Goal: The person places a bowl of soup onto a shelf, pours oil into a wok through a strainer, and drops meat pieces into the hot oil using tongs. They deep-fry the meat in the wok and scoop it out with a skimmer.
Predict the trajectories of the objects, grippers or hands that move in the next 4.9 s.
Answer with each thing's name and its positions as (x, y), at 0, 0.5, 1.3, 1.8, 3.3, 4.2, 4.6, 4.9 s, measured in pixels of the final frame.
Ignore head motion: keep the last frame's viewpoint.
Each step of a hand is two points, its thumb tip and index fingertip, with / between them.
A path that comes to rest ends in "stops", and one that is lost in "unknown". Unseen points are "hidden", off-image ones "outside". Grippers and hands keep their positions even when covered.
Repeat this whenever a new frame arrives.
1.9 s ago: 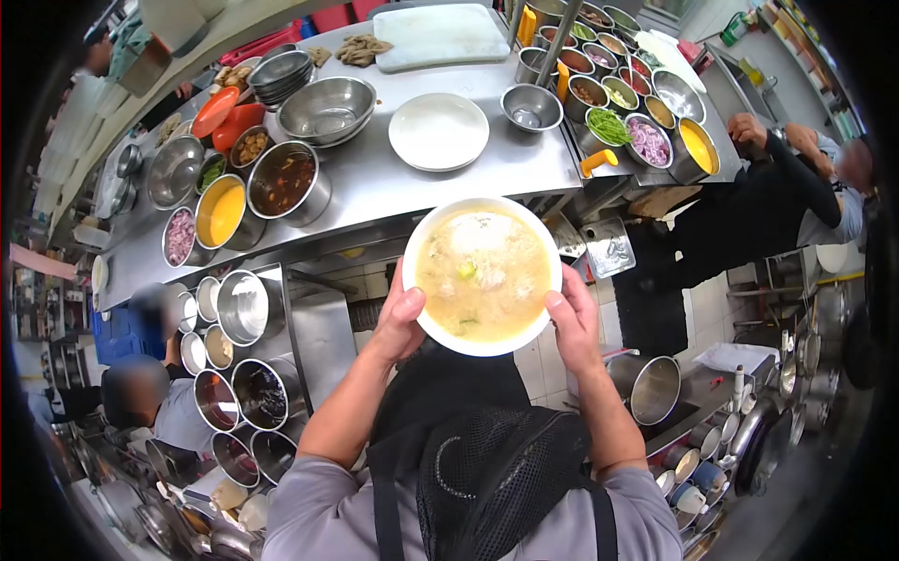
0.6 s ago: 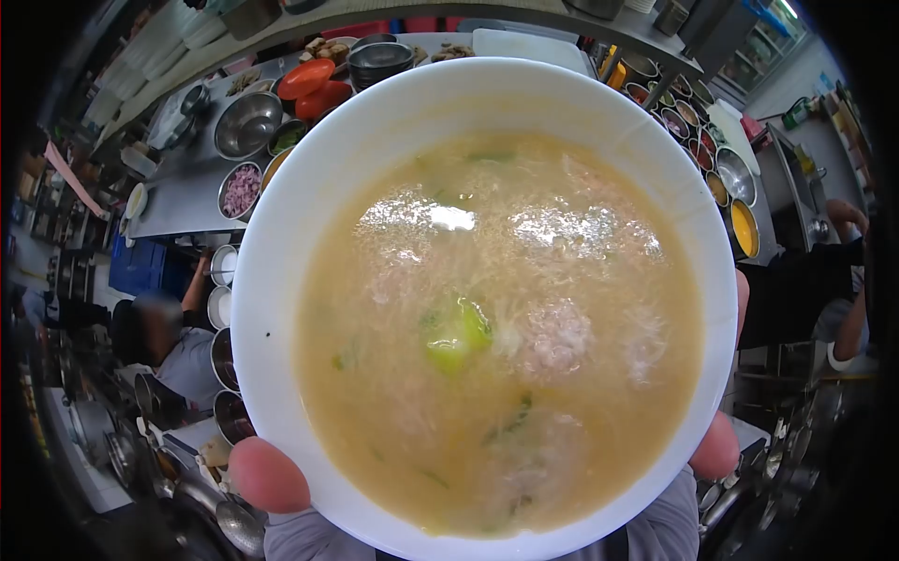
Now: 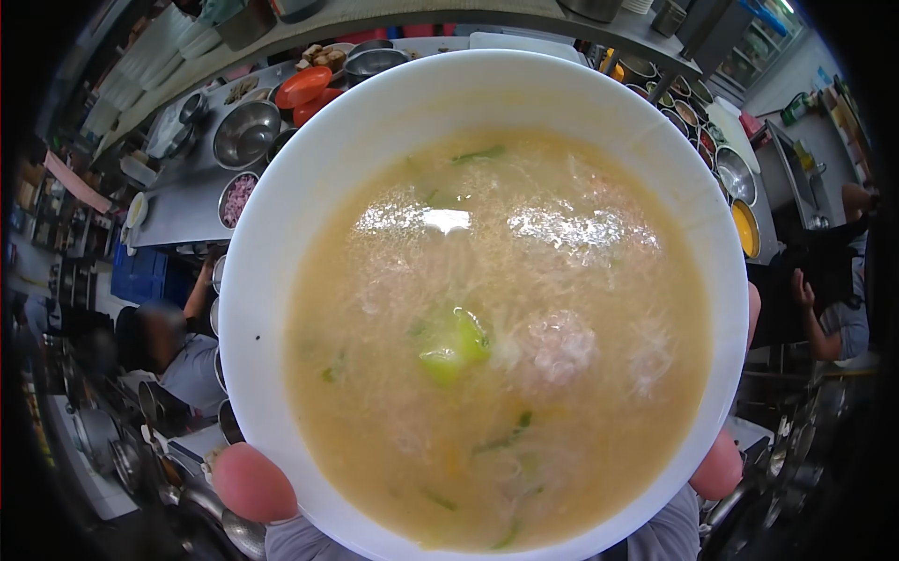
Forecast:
white bowl of soup: hidden hidden hidden hidden (505, 277) (464, 257) (503, 254) (530, 262)

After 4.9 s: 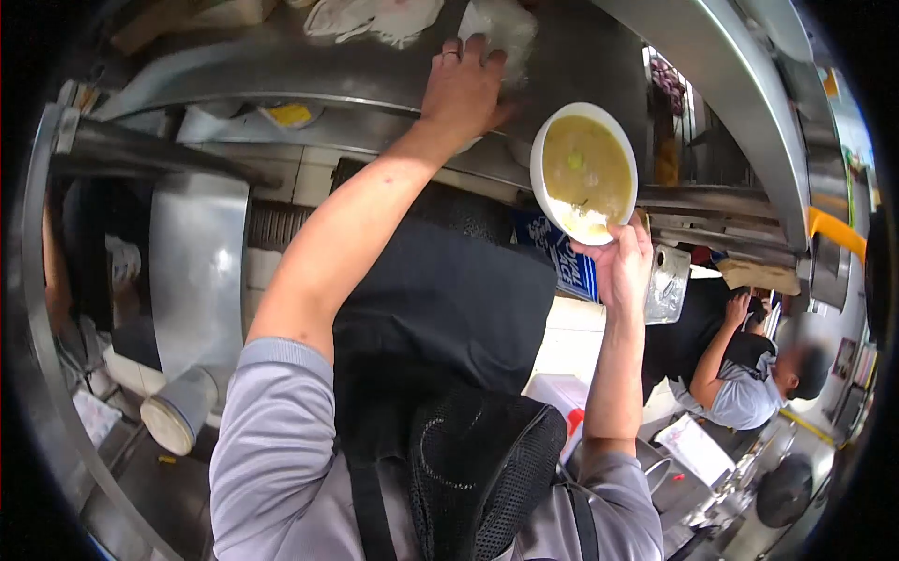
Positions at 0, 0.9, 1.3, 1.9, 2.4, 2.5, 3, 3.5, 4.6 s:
white bowl of soup: (584, 174) (568, 138) (541, 92) hidden hidden hidden hidden hidden hidden
left hand: (504, 77)/(505, 41) (497, 49)/(482, 25) (507, 97)/(477, 54) (457, 62)/(452, 38) (366, 230)/(349, 235) (327, 330)/(309, 330) unknown
right hand: (615, 219)/(607, 196) (612, 178)/(599, 161) (592, 116)/(578, 105) (547, 73)/(544, 65) (544, 310)/(559, 327) (570, 337)/(580, 350) (36, 264)/(72, 248) unknown

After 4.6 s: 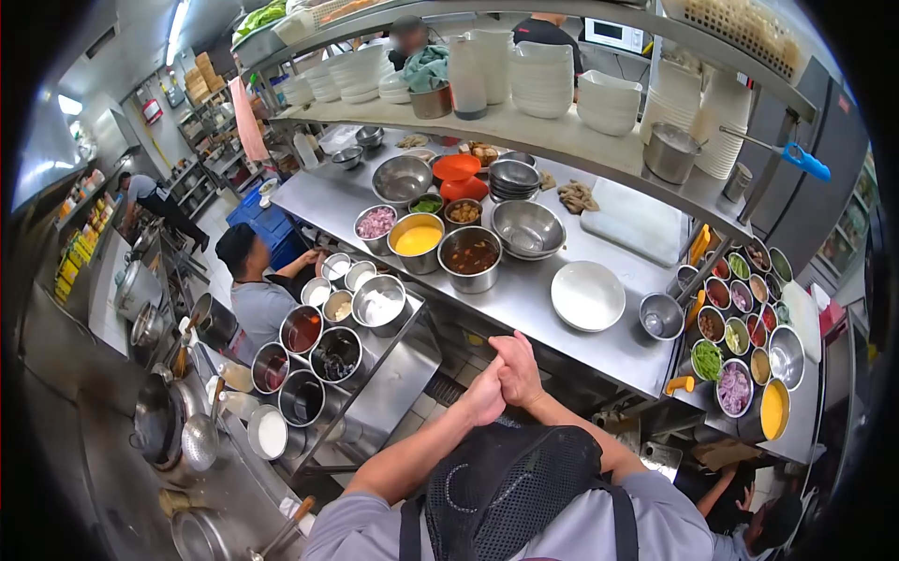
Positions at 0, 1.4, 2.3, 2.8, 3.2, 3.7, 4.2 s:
left hand: (502, 346)/(524, 344) (479, 323)/(478, 304) (478, 354)/(479, 356) (423, 389)/(423, 391) (499, 399)/(505, 371) (520, 405)/(537, 376) (508, 366)/(532, 367)
right hand: (494, 366)/(492, 336) (485, 318)/(470, 315) (476, 353)/(487, 352) (584, 467)/(586, 471) (570, 438)/(566, 437) (509, 356)/(488, 350) (455, 380)/(463, 356)

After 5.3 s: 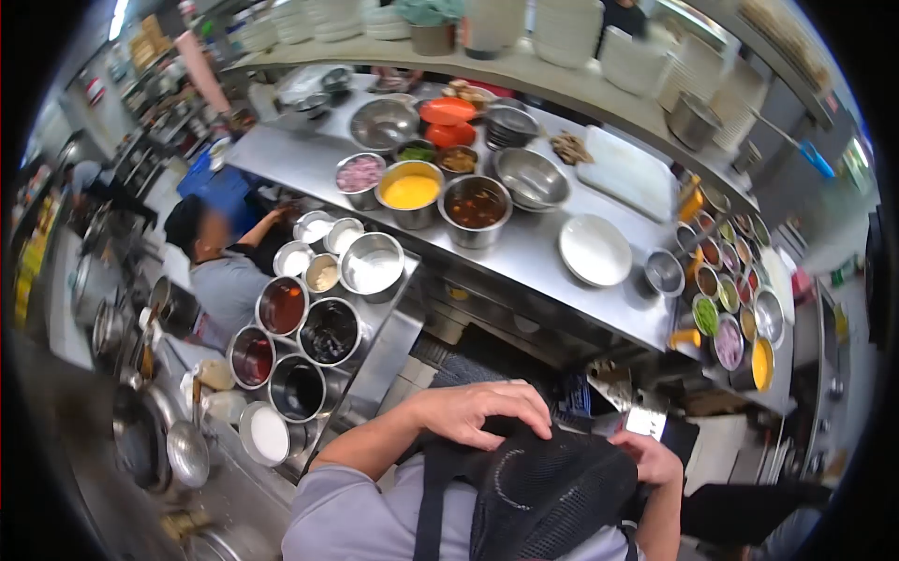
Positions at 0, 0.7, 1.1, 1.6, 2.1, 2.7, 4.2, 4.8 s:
left hand: (510, 447)/(546, 430) (392, 396)/(401, 384) (313, 425)/(325, 413) (424, 436)/(445, 428) (525, 396)/(565, 408) (655, 397)/(648, 408) (739, 516)/(732, 516) (760, 558)/(759, 559)
right hand: (613, 471)/(604, 438) (603, 473)/(570, 412) (609, 505)/(582, 451) (585, 462)/(559, 431) (608, 429)/(589, 416) (632, 442)/(635, 426) (720, 546)/(718, 545) outside

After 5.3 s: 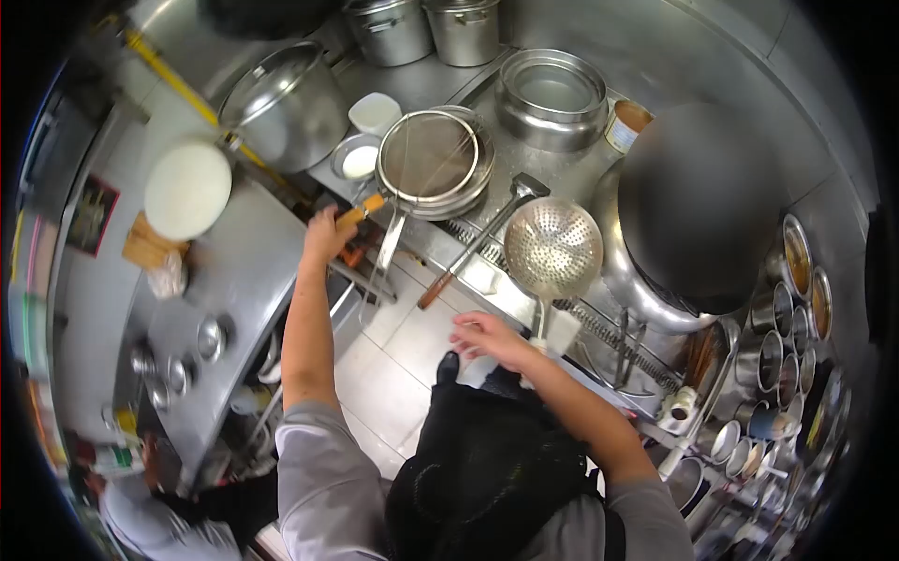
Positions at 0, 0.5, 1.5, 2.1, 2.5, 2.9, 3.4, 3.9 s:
mesh strainer with wooden handle: (427, 157) (472, 107) (698, 233) stops
mesh strainer with wire handle: (440, 170) (474, 104) (696, 221) stops
large steel oil bowl: (447, 192) (447, 192) (447, 192) (445, 177) (491, 135) (674, 192) (753, 293) (766, 293)
left hand: (352, 224)/(336, 205) (375, 220)/(368, 212) (425, 149)/(418, 139) (386, 182)/(380, 175) (410, 114)/(403, 109) (616, 156)/(606, 143) (723, 263)/(716, 258) (743, 282)/(741, 284)
right hand: (458, 327)/(454, 321) (386, 279)/(382, 284) (474, 277)/(470, 280) (488, 182)/(497, 179) (561, 147)/(568, 144) (758, 232)/(757, 241) (810, 305)/(809, 311) (823, 294)/(821, 296)

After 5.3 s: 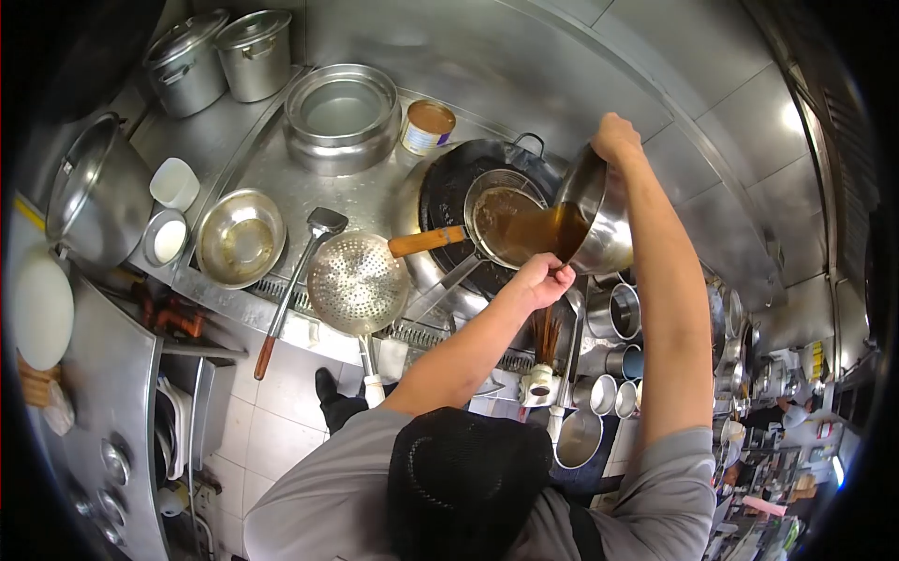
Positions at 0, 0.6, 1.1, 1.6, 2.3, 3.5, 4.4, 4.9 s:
mesh strainer with wooden handle: (506, 224) (506, 224) (506, 224) (506, 224) (531, 191) (232, 222) stops
mesh strainer with wire handle: (504, 212) (504, 212) (504, 212) (504, 212) (522, 178) (239, 229) stops
large steel oil bowl: (593, 213) (493, 192) (238, 217) (232, 227) stops
left hand: (562, 260)/(558, 260) (429, 209)/(426, 213) (202, 261)/(195, 252) (272, 229)/(269, 216) (436, 259)/(433, 263) (163, 303)/(154, 282) (525, 555)/(517, 551) (420, 421)/(419, 418)
right hand: (602, 133)/(604, 128) (566, 133)/(572, 115) (274, 193)/(288, 177) (398, 306)/(417, 300) (431, 314)/(441, 299) (231, 373)/(240, 354) outside (402, 549)/(396, 549)

